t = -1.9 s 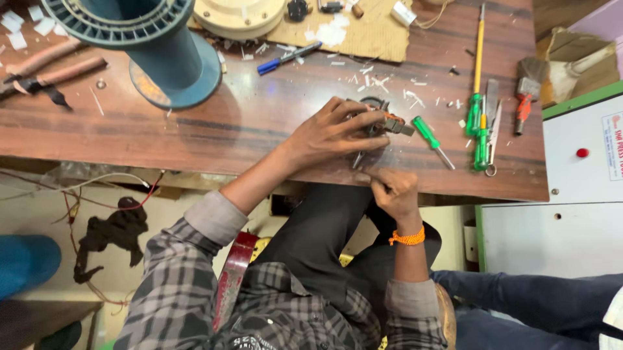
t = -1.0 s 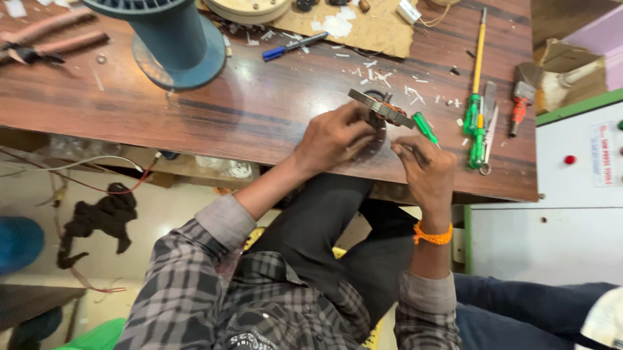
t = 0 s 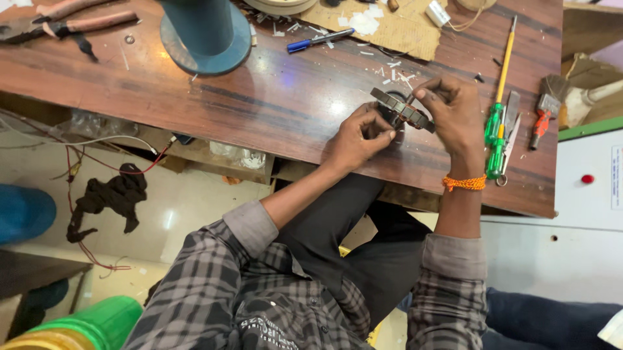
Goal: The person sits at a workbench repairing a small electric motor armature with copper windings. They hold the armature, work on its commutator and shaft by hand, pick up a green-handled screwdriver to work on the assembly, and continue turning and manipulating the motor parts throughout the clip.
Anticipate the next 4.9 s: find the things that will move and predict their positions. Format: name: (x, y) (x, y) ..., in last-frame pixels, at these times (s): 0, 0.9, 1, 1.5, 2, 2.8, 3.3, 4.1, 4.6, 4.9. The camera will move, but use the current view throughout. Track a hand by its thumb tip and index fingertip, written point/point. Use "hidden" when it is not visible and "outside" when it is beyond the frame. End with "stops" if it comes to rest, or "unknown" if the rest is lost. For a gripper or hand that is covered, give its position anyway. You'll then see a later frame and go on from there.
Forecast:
left hand: (393, 134)/(387, 132) (400, 123)/(432, 84) (398, 125)/(426, 92) (394, 142)/(409, 133) (393, 129)/(394, 123) (406, 126)/(440, 89) (394, 126)/(425, 105) (386, 124)/(394, 120) (380, 130)/(380, 125) (390, 128)/(389, 119)
right hand: (417, 93)/(418, 95) (448, 117)/(447, 117) (432, 126)/(433, 125) (397, 154)/(402, 150) (417, 100)/(418, 99) (457, 113)/(457, 114) (395, 140)/(401, 140) (386, 151)/(386, 146) (395, 151)/(396, 144) (402, 149)/(402, 147)

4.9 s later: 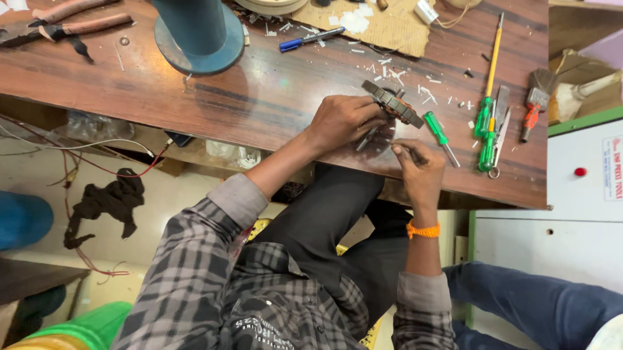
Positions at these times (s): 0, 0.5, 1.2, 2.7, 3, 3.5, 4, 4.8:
left hand: (381, 124)/(380, 116) (384, 116)/(382, 113) (381, 109)/(378, 108) (371, 125)/(385, 122) (371, 133)/(374, 122) (376, 120)/(375, 120) (392, 124)/(420, 88) (380, 131)/(389, 126)
right hand: (394, 146)/(395, 144) (413, 84)/(416, 84) (427, 94)/(426, 93) (384, 163)/(386, 155) (397, 127)/(403, 123) (398, 93)/(401, 94) (439, 104)/(441, 103) (388, 153)/(391, 148)

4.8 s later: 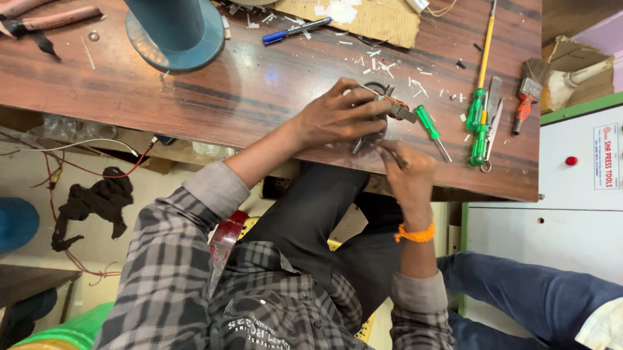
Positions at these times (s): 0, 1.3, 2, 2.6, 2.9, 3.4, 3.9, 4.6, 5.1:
left hand: (370, 127)/(379, 121) (374, 112)/(370, 100) (378, 119)/(409, 88) (368, 134)/(368, 125) (373, 124)/(373, 123) (387, 113)/(385, 114) (386, 122)/(387, 98) (380, 118)/(405, 83) (375, 132)/(382, 124)
right hand: (379, 149)/(382, 144) (423, 95)/(428, 96) (386, 138)/(388, 135) (399, 138)/(403, 135) (396, 91)/(397, 90) (409, 83)/(411, 82) (425, 91)/(430, 91) (393, 145)/(397, 141) (385, 162)/(387, 155)

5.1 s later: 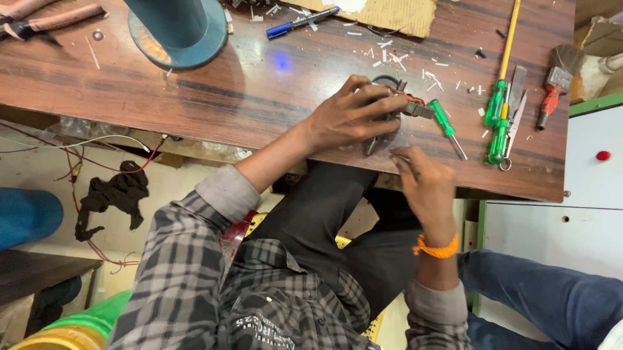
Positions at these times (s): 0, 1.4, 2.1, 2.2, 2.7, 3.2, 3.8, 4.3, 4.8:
left hand: (386, 128)/(393, 120) (389, 108)/(386, 108) (400, 117)/(430, 70) (398, 117)/(430, 83) (386, 125)/(392, 118) (380, 130)/(377, 121) (388, 112)/(385, 111) (400, 115)/(432, 66) (398, 116)/(422, 91)
right hand: (396, 159)/(398, 152) (426, 82)/(429, 80) (413, 131)/(417, 127) (406, 134)/(410, 131) (387, 152)/(386, 149) (409, 146)/(414, 146) (420, 80)/(422, 79) (470, 93)/(467, 94) (411, 138)/(412, 131)

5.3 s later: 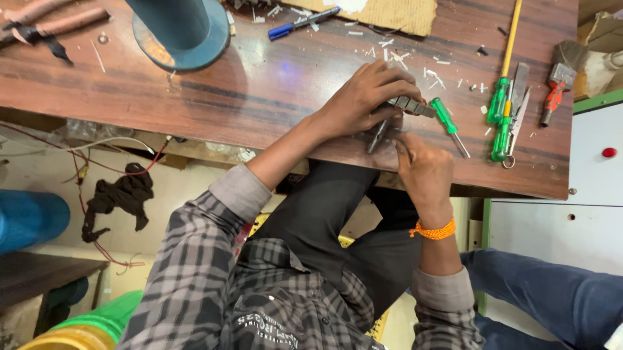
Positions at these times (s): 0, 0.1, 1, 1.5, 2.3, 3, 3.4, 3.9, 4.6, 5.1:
motor armature with copper windings: (404, 103) (403, 103) (391, 96) (399, 97) (403, 104) (392, 96) (401, 98) (402, 103) (399, 104) (379, 106)
left hand: (399, 115)/(416, 93) (391, 114)/(414, 89) (386, 118)/(384, 115) (391, 108)/(389, 95) (392, 122)/(419, 109) (385, 131)/(385, 124) (396, 112)/(395, 113) (401, 115)/(432, 61) (394, 122)/(415, 95) (374, 118)/(392, 92)
right hand: (397, 141)/(400, 139) (396, 146)/(398, 145) (412, 91)/(419, 91) (437, 81)/(442, 79) (398, 142)/(399, 138) (413, 107)/(420, 107) (434, 82)/(439, 83) (445, 122)/(444, 120) (382, 148)/(382, 143) (359, 158)/(359, 150)

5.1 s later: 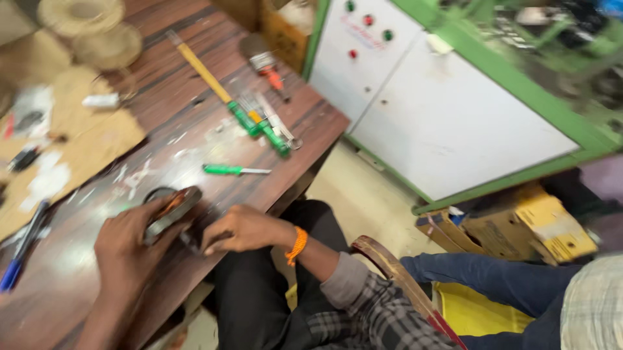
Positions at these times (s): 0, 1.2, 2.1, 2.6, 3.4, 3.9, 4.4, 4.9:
motor armature with copper windings: (172, 215) (184, 206) (185, 199) (183, 202) (185, 202) (185, 200) (191, 201) (184, 202)
left hand: (181, 223)/(166, 198) (195, 217)/(174, 197) (195, 214)/(177, 191) (187, 220)/(173, 195) (183, 219)/(174, 195) (185, 217)/(175, 193) (195, 217)/(181, 194) (189, 221)/(201, 213)
right hand: (213, 252)/(207, 247) (239, 242)/(256, 229) (241, 229)/(261, 219) (230, 235)/(255, 226) (220, 229)/(232, 215) (221, 219)/(229, 213) (232, 219)/(226, 213) (231, 220)/(217, 216)

